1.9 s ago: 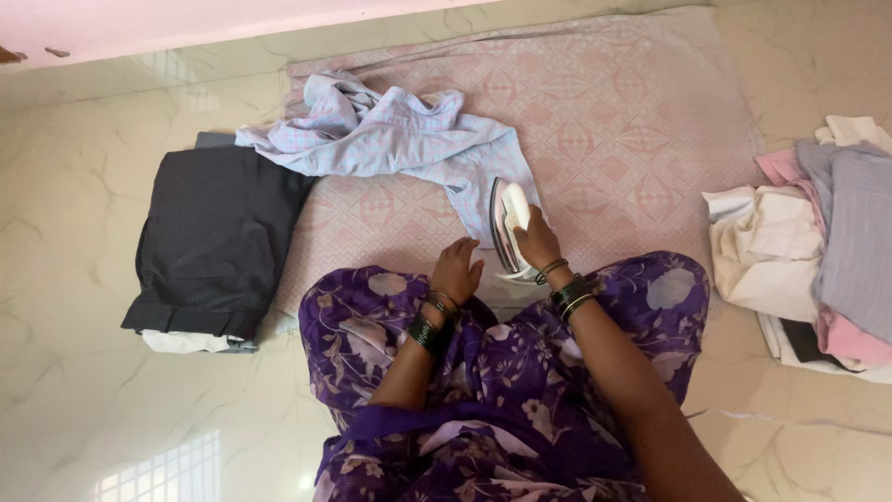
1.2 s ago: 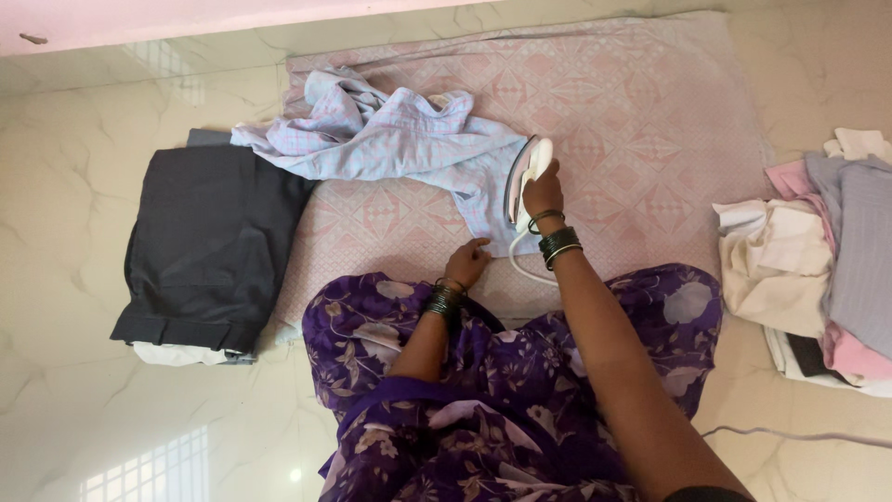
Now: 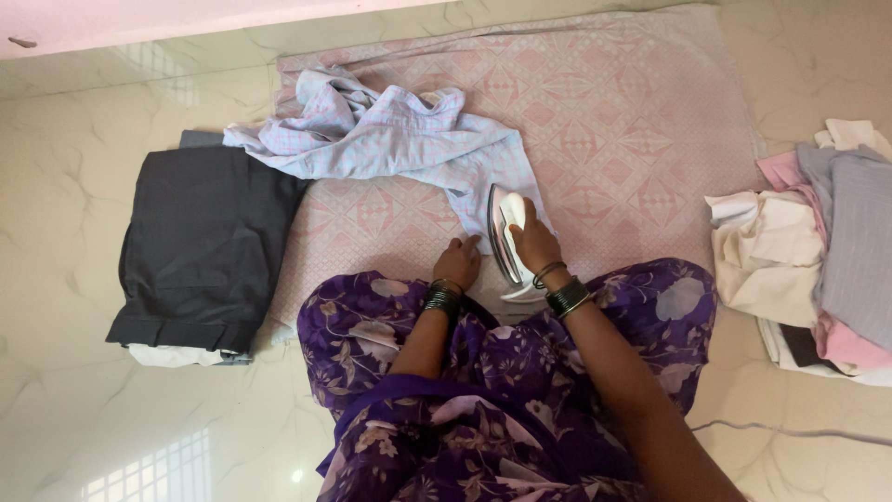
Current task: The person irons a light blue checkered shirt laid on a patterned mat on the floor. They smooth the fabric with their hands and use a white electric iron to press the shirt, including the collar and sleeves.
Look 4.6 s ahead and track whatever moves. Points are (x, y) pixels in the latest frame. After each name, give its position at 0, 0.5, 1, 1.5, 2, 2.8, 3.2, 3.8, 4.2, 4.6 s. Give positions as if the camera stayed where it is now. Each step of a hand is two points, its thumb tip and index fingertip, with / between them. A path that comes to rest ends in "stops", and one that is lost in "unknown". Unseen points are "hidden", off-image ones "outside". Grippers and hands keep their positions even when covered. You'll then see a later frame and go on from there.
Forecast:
white electric iron: (511, 234) (520, 176) (523, 198) (539, 195) (638, 190) (661, 201) stops
light blue checkered shirt: (393, 142) (393, 142) (393, 142) (393, 142) (393, 142) (387, 142) (464, 210) (469, 209) (477, 219) (529, 291)
left hand: (478, 254)/(478, 235) (477, 254)/(479, 238) (477, 251)/(478, 235) (477, 254)/(477, 236) (463, 244)/(459, 227) (414, 155)/(395, 151) (546, 280)/(556, 260) (454, 227)/(459, 216) (511, 273)/(488, 229) (453, 247)/(422, 201)
right hand: (510, 228)/(529, 198) (521, 169)/(547, 147) (529, 188)/(552, 164) (542, 183)/(562, 171) (640, 184)/(661, 170) (565, 169)/(565, 166) (556, 199)/(567, 196) (510, 243)/(508, 199) (514, 246)/(504, 227) (600, 327)/(586, 309)

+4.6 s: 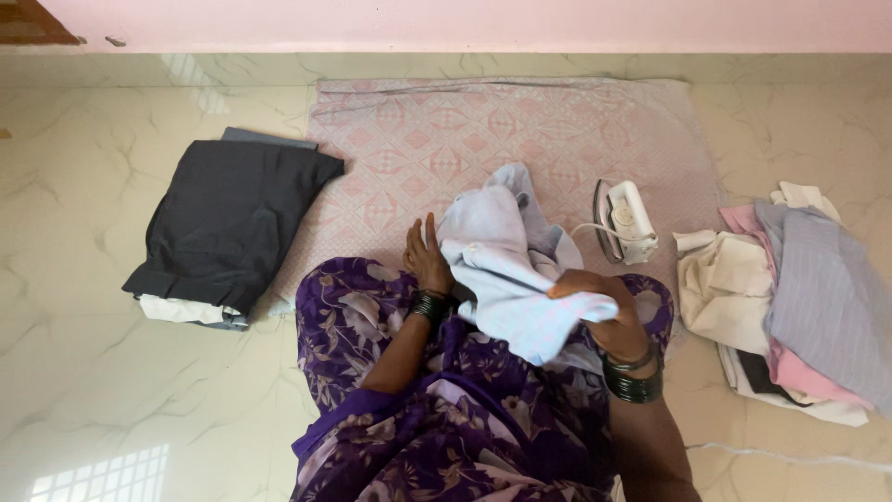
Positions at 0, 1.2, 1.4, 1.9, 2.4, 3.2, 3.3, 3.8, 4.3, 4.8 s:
light blue checkered shirt: (509, 265) (494, 39) (489, 156) (475, 192) (475, 188) (476, 188) (476, 186) (479, 126) (501, 18) (464, 160)
left hand: (453, 261)/(430, 215) outside (369, 174)/(374, 172) (403, 257)/(367, 236) (402, 237)/(403, 238) (366, 246)/(374, 223) (355, 246)/(363, 220) (357, 74)/(365, 71) outside (372, 213)/(382, 212)
right hand: (565, 300)/(554, 283) outside (647, 132)/(638, 137) (553, 250)/(564, 222) (549, 238)/(548, 228) (610, 224)/(607, 206) (624, 222)/(620, 206) (623, 92)/(619, 63) outside (575, 204)/(578, 199)

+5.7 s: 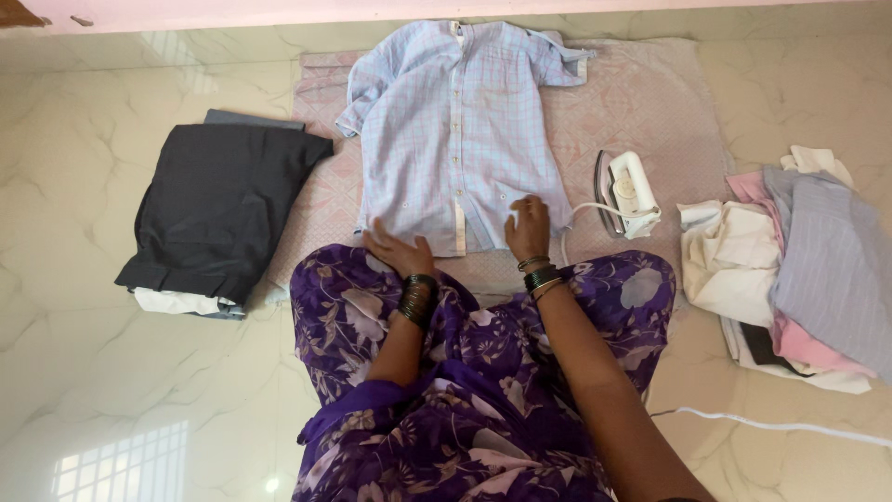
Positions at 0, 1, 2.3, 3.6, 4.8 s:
white electric iron: (627, 194) (627, 194) (627, 194) (627, 194) (694, 155)
left hand: (408, 237)/(389, 225) (458, 258)/(460, 245) (378, 229)/(346, 214) (397, 235)/(373, 233) (492, 264)/(483, 262)
right hand: (511, 221)/(515, 210) (492, 241)/(489, 237) (580, 210)/(585, 202) (555, 235)/(562, 237) (693, 185)/(719, 184)

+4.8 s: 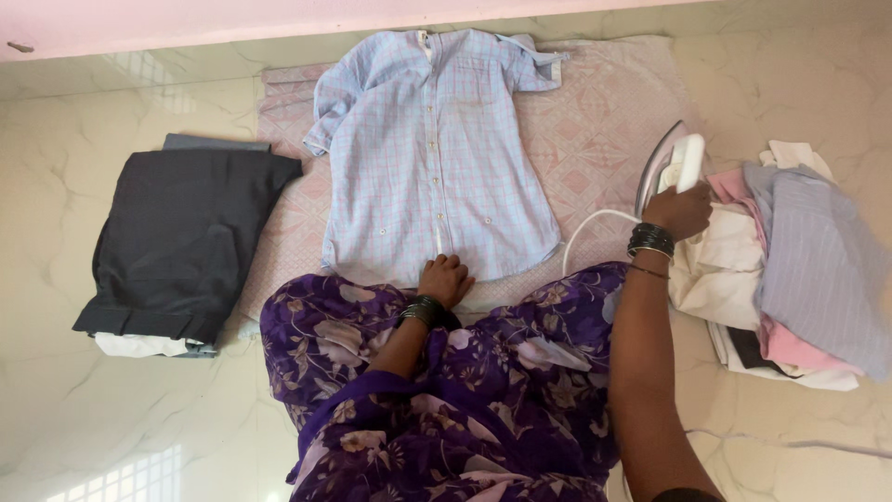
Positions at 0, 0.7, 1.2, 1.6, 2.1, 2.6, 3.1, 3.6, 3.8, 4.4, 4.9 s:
white electric iron: (670, 172) (504, 227) (535, 200) (514, 245) (518, 242) (519, 242) (492, 251) (482, 263) (477, 259) (476, 255) (492, 250)
left hand: (471, 281)/(462, 278) (470, 279)/(462, 279) (468, 282)/(462, 278) (467, 284)/(463, 279) (460, 283)/(457, 271) (456, 267)/(442, 264) (453, 263)/(439, 261) (452, 264)/(443, 266) (450, 264)/(442, 266) (449, 269)/(438, 266) (445, 271)/(444, 248)
right hand: (674, 188)/(701, 186) (519, 222)/(531, 210) (544, 207)/(559, 198) (513, 235)/(527, 232) (514, 228)/(533, 226) (513, 231)/(530, 227) (488, 244)/(502, 234) (479, 259)/(490, 245) (477, 252)/(490, 240) (474, 250)/(488, 234) (485, 238)/(506, 228)

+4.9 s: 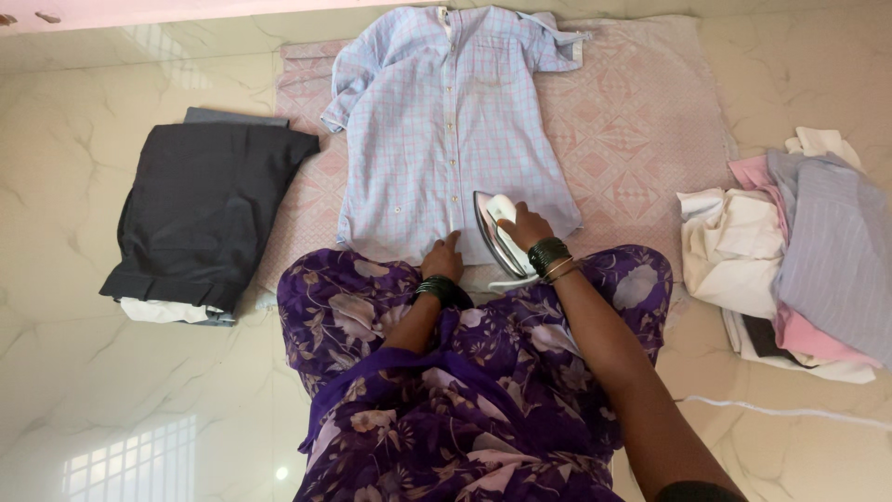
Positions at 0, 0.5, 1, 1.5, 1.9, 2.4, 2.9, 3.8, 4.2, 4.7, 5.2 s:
white electric iron: (505, 234) (496, 239) (477, 201) (489, 242) (465, 220) (464, 217) (463, 208) (468, 180) (469, 171) (500, 165) (528, 188)
left hand: (456, 255)/(456, 231) (462, 257)/(459, 225) (463, 260)/(457, 226) (462, 259)/(459, 227) (458, 255)/(458, 239) (459, 257)/(457, 236) (461, 256)/(456, 222) (466, 258)/(460, 225) (466, 254)/(462, 226) (466, 260)/(471, 229) (470, 269)/(481, 243)
right hand: (497, 222)/(519, 213) (495, 227)/(504, 203) (478, 187)/(495, 164) (493, 228)/(507, 201) (474, 204)/(484, 184) (472, 203)/(486, 184) (474, 197)/(487, 180) (479, 160)/(495, 145) (480, 150)/(499, 138) (512, 145)/(531, 131) (538, 171)/(555, 158)

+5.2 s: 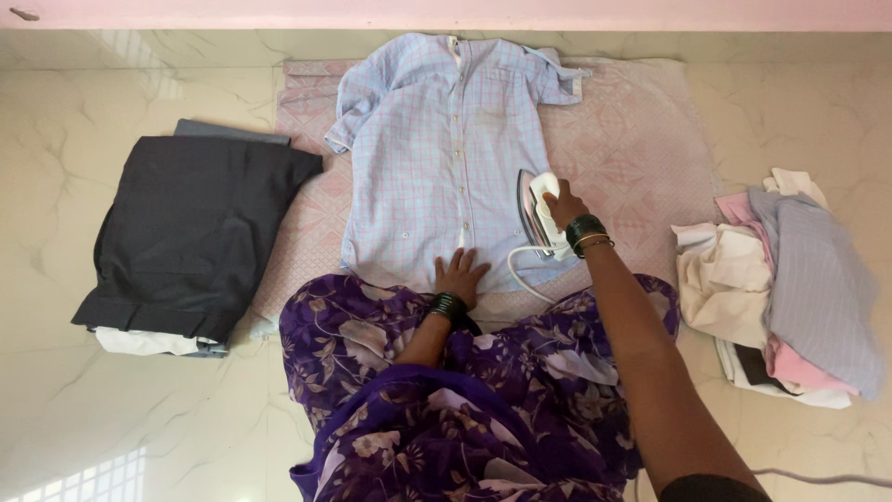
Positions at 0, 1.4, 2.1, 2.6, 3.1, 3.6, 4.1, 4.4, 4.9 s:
white electric iron: (544, 213) (639, 223) stops
light blue checkered shirt: (454, 162) (457, 173) (475, 172) (473, 173) (483, 169) (482, 175) (474, 174) stops
left hand: (477, 291)/(487, 265) (362, 250)/(339, 235) (384, 275)/(388, 263) (411, 247)/(399, 231) (440, 226)/(443, 217) (393, 156)/(385, 153) (350, 100)/(302, 80) (343, 150)/(318, 137) (408, 254)/(380, 250)
right hand: (544, 196)/(559, 184) (557, 233)/(573, 221) (607, 215)/(611, 215) (517, 218)/(520, 200) (461, 270)/(454, 258) (500, 279)/(518, 267) (470, 306)/(442, 282) (446, 329)/(418, 310) (542, 269)/(543, 261)

